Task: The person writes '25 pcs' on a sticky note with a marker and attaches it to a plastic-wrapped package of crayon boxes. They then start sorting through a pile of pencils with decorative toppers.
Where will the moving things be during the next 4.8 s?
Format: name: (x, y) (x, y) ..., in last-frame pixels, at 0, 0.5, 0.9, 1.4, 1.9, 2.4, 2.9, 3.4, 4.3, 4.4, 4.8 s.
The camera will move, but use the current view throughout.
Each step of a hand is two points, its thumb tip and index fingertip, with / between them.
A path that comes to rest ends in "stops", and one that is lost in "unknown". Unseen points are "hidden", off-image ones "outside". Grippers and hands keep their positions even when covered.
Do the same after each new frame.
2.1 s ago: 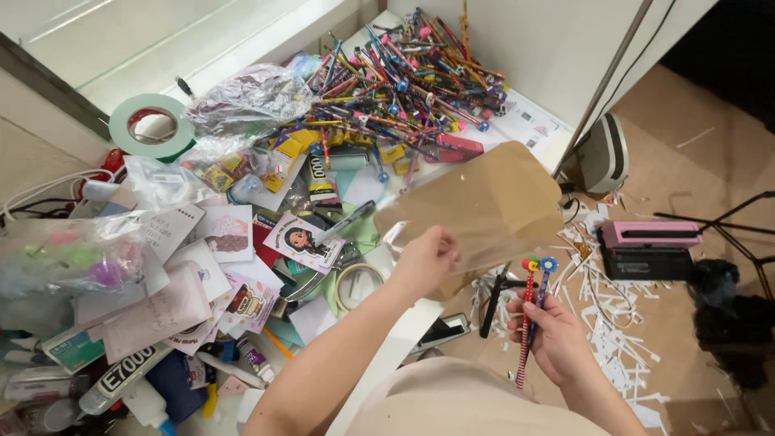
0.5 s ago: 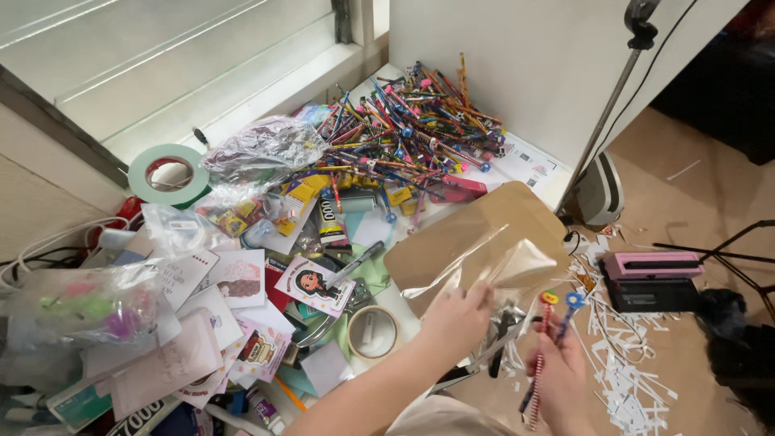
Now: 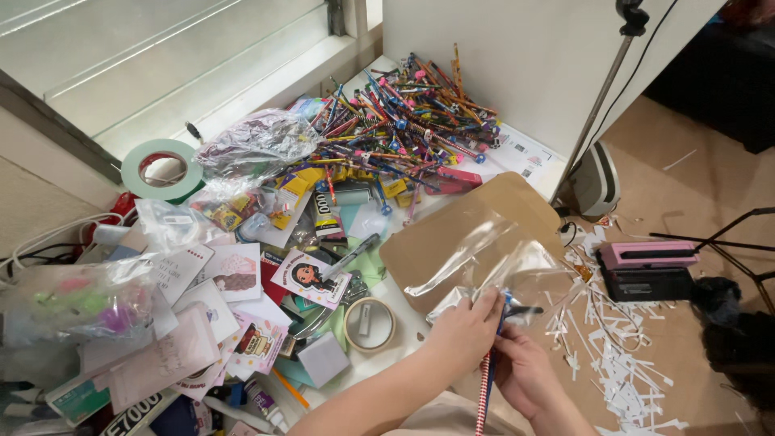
clear plastic bag: (496, 276) (489, 278) (493, 273) (482, 281) (474, 268) (481, 264) (476, 276) (488, 280) (461, 280) stops
pair of red and blue topper pencils: (490, 357) (507, 286) (515, 278) (514, 280) (501, 273) (489, 268) (468, 276) (463, 256) (437, 238) stops
left hand: (487, 334)/(502, 302) (499, 348)/(517, 323) (507, 340)/(528, 325) (523, 370)/(543, 372) (511, 368)/(529, 373) (474, 343)/(462, 359) (521, 375)/(494, 334) (549, 383)/(579, 360) (455, 299)/(440, 258) (457, 301)/(443, 259) (456, 298)/(447, 258)
right hand: (492, 341)/(489, 330) (510, 290)/(501, 279) (513, 294)/(509, 276) (512, 288)/(508, 272) (518, 254)/(499, 251) (496, 262)/(498, 254) (485, 264)/(473, 264) (468, 251)/(472, 250) (457, 261)/(469, 240) (459, 265)/(468, 244) (448, 265)/(460, 245)

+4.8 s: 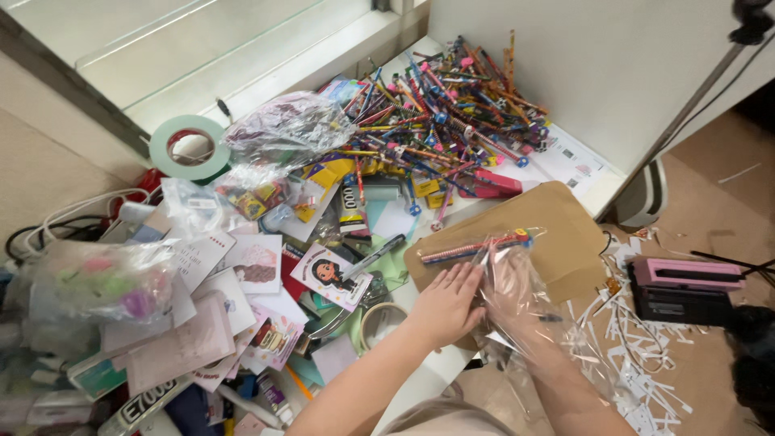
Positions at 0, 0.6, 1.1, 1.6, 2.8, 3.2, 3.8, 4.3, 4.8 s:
clear plastic bag: (499, 300) (506, 294) (501, 307) (495, 289) (485, 283) (478, 284) stops
pair of red and blue topper pencils: (476, 248) (463, 233) stops
brown cardboard box: (509, 252) (509, 252) (509, 252) (509, 252) (509, 252) (508, 257) (490, 257) stops
left hand: (486, 318)/(480, 272) (484, 296)/(476, 259) (482, 311)/(480, 266) (493, 306)/(485, 265) (507, 356)/(503, 306) (458, 277)/(462, 262) (445, 144)/(411, 155) (470, 176)/(442, 179) (451, 185)/(451, 174)
right hand: (481, 280)/(495, 259) (488, 359)/(484, 328) (571, 430)/(558, 420) (518, 258)/(521, 245) (475, 270)/(479, 237) (578, 250)/(601, 237) (581, 259)/(594, 250) (568, 283)/(572, 270) (563, 286)/(565, 270)

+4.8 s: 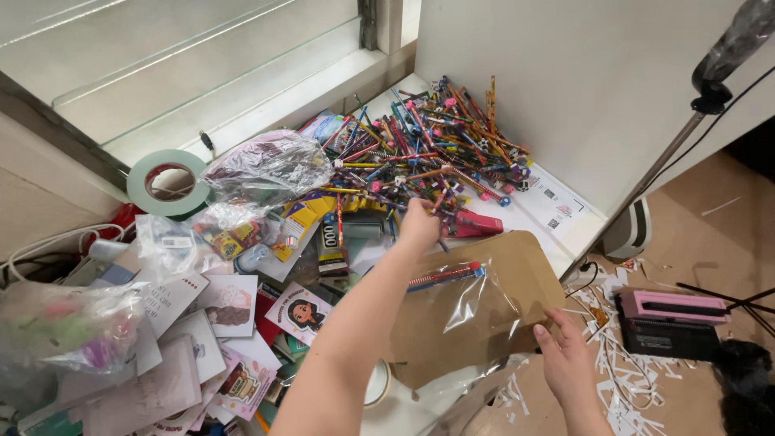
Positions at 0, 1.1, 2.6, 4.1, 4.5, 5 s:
bunch of three topper pencils: (434, 213) (446, 368) (480, 401) outside outside outside
left hand: (431, 227)/(432, 215) (432, 427)/(442, 369) outside/(465, 434) outside (470, 432)/outside (440, 409)/(437, 393)
right hand: (541, 335)/(544, 318) (463, 366)/(443, 365) (480, 426)/(467, 413) outside outside outside

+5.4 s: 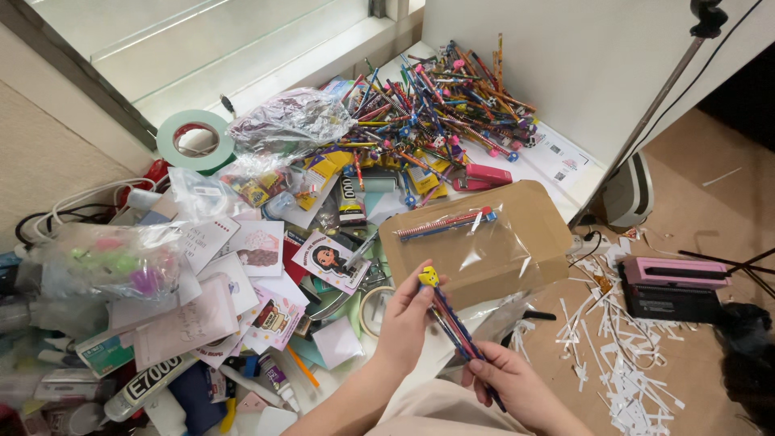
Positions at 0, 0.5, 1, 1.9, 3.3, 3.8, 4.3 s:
bunch of three topper pencils: (458, 333) (457, 328) (481, 315) (514, 350) (506, 329) (505, 343) (510, 360)
left hand: (432, 296)/(432, 270) (418, 283)/(427, 263) (491, 328)/(501, 326) (518, 387)/(531, 384) (469, 313)/(476, 331) (496, 351)/(508, 344) (507, 367)/(516, 368)
right hand: (472, 368)/(457, 361) (476, 365)/(468, 374) (484, 365)/(468, 362) (527, 348)/(515, 340) (545, 351)/(536, 343) (523, 349)/(528, 343) (520, 350)/(526, 335)

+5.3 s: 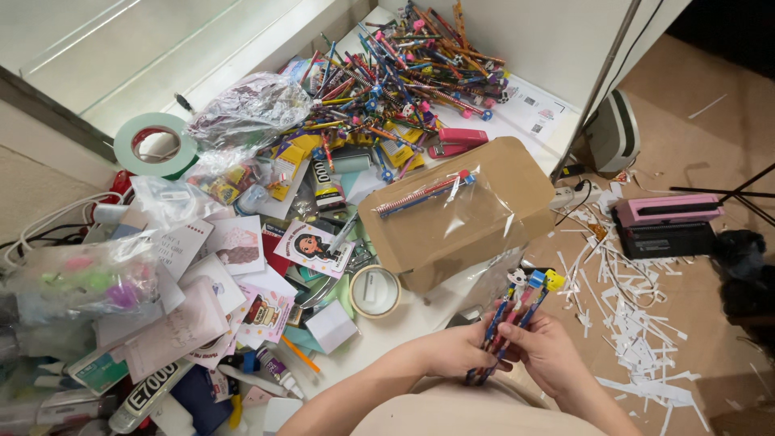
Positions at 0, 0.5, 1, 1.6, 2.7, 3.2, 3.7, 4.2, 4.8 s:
clear plastic bag: (451, 233) (452, 236) (457, 238) (476, 248) (452, 278) (451, 280) (454, 275) (456, 267) (448, 278)
bunch of three topper pencils: (506, 323) (566, 310) (578, 332) (527, 347) (498, 385) (496, 387) (602, 416) outside (520, 354)
left hand: (504, 370)/(525, 329) (460, 335)/(470, 286) (465, 352)/(467, 318) (516, 378)/(503, 338) (476, 383)/(478, 375) (475, 365)/(482, 351) (463, 362)/(488, 337) (464, 370)/(489, 331) (475, 366)/(500, 326)
right hand: (504, 332)/(497, 314) (565, 307)/(568, 297) (574, 327)/(572, 322) (530, 337)/(518, 328) (501, 383)/(486, 370) (502, 385)/(492, 376) (583, 411)/(582, 400) outside/(601, 427) (485, 352)/(485, 346)

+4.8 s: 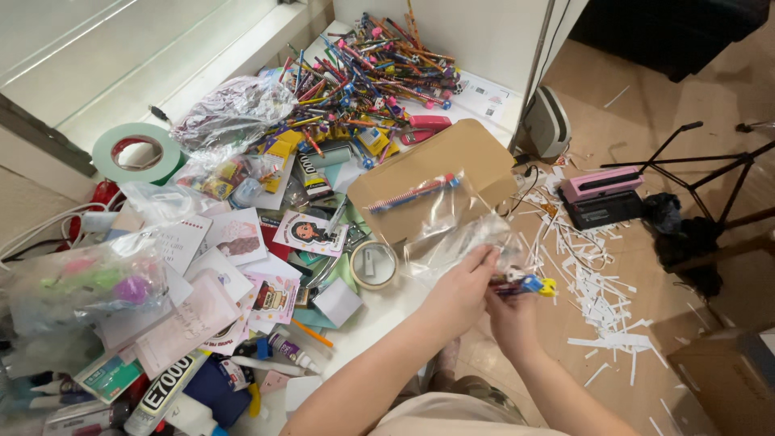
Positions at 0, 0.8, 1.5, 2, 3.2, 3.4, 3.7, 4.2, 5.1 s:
clear plastic bag: (446, 230) (441, 222) (439, 203) (428, 196) (439, 184) (442, 191) (452, 202) (461, 201) (457, 210)
pair of red and blue topper pencils: (414, 194) (414, 194) (414, 194) (414, 194) (414, 194) (414, 194) (414, 194) (418, 148) hidden
bunch of three topper pencils: (515, 286) (470, 253) (461, 238) (452, 214) (470, 174) (425, 213) (434, 203) (467, 203) (450, 198)
left hand: (480, 300)/(496, 260) (486, 286)/(503, 239) (496, 257)/(510, 212) (496, 253)/(514, 211) (482, 186)/(464, 151) (517, 176)/(510, 157) (529, 180)/(528, 181) (439, 184)/(427, 167) (438, 186)/(430, 167)
right hand: (485, 291)/(484, 286) (486, 247)/(484, 258) (510, 254)/(507, 259) (460, 211)/(454, 215) (452, 169)/(453, 172) (451, 173)/(450, 177) (449, 178)/(445, 185) (453, 190)/(456, 202) (442, 221)/(433, 198)

